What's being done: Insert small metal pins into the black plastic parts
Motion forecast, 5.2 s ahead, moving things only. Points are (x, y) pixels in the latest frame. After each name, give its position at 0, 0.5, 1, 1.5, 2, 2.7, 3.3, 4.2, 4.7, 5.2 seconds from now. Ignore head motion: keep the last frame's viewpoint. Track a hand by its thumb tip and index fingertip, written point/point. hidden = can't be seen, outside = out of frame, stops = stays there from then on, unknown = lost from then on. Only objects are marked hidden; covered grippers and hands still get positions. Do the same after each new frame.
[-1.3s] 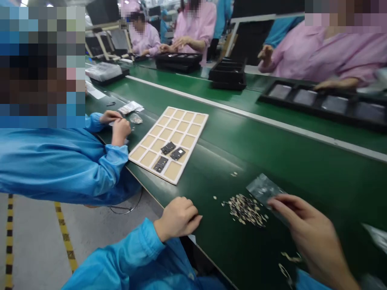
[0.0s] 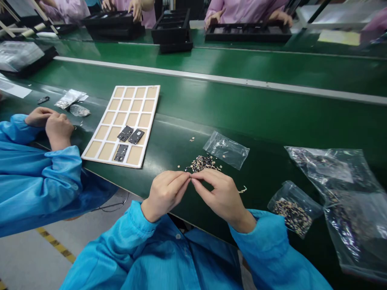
small black strip with metal pin tip: (190, 176) (191, 177) (183, 191) (186, 185) stops
left hand: (189, 181)/(192, 177) (187, 179)/(191, 178) (173, 157)/(176, 158) (169, 165)/(178, 157) (184, 191)/(184, 192) (179, 195)/(184, 191) (187, 188)/(187, 188) (184, 191)/(192, 188) (183, 189)/(190, 189) (182, 193)/(190, 193)
right hand: (194, 177)/(188, 181) (195, 178)/(191, 183) (188, 188)/(184, 194) (191, 185)/(187, 190) (188, 189)/(185, 194) (190, 186)/(187, 190) (190, 182)/(188, 186) (191, 185)/(187, 188) (191, 183)/(187, 188) (189, 186)/(184, 191)

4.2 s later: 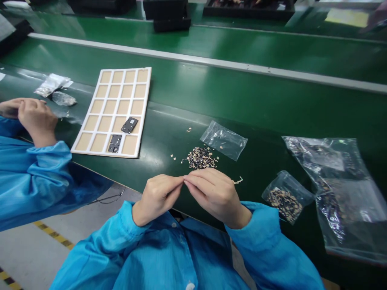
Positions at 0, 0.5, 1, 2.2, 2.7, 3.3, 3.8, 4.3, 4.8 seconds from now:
small black strip with metal pin tip: (184, 179) (183, 180) (182, 180) (166, 168) (168, 171) (169, 173) (165, 170) (164, 170) (162, 169)
left hand: (180, 184)/(189, 181) (179, 182)/(186, 182) (178, 187)/(187, 186) (166, 172)/(169, 171) (165, 173)/(171, 172) (165, 174)/(171, 174) (162, 173)/(169, 173) (161, 172)/(167, 171) (159, 171)/(165, 170)
right hand: (188, 178)/(183, 182) (187, 176)/(184, 182) (185, 180)/(180, 185) (191, 131)/(188, 132) (195, 124)/(188, 125) (198, 149)/(197, 149) (178, 170)/(174, 168) (177, 146)/(174, 144) (177, 142)/(173, 145)

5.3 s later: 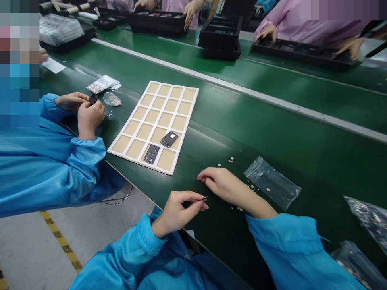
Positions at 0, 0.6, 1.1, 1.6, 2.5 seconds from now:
right hand: (207, 178)/(197, 182) (212, 164)/(205, 164) (203, 209)/(196, 202) (198, 206)/(196, 212) (198, 206)/(199, 211)

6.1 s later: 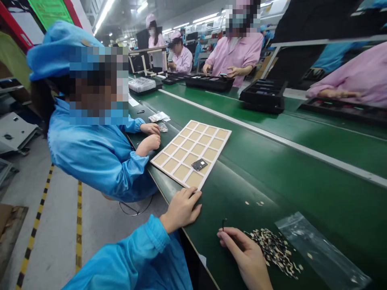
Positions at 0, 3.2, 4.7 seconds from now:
left hand: (198, 205)/(201, 194) (238, 235)/(230, 230) (265, 272)/(263, 271)

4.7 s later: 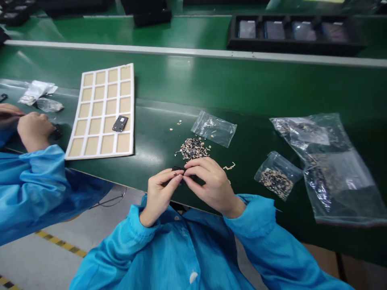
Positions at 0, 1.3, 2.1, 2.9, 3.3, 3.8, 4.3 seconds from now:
flat black plastic part: (180, 172) (179, 175) (178, 179) (173, 198) (173, 208) stops
left hand: (183, 175)/(185, 173) (173, 171)/(176, 164) (171, 185)/(179, 180) (184, 184)/(189, 181) (189, 191)/(194, 193) stops
right hand: (186, 172)/(186, 178) (194, 168)/(189, 169) (191, 177)/(186, 181) (189, 194)/(183, 199) (184, 205)/(179, 209) (185, 206)/(180, 209) (185, 208)/(179, 212)

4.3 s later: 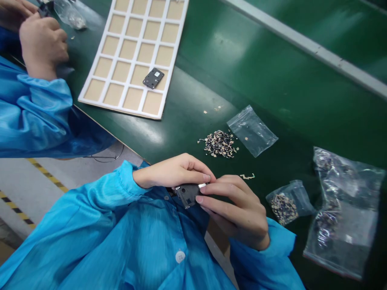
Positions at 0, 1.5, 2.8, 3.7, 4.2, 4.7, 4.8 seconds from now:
flat black plastic part: (189, 194) (191, 198) (193, 194) (200, 177) (204, 181) (214, 185) (215, 186)
left hand: (211, 182)/(217, 190) (211, 183)/(218, 193) (222, 180)/(220, 186) (209, 178)/(204, 172) (201, 175)/(205, 175) (205, 189)/(205, 186) (203, 192)/(206, 188)
right hand: (204, 199)/(196, 201) (206, 202)/(199, 204) (206, 198)/(196, 195) (209, 178)/(203, 172) (212, 175)/(208, 172) stops

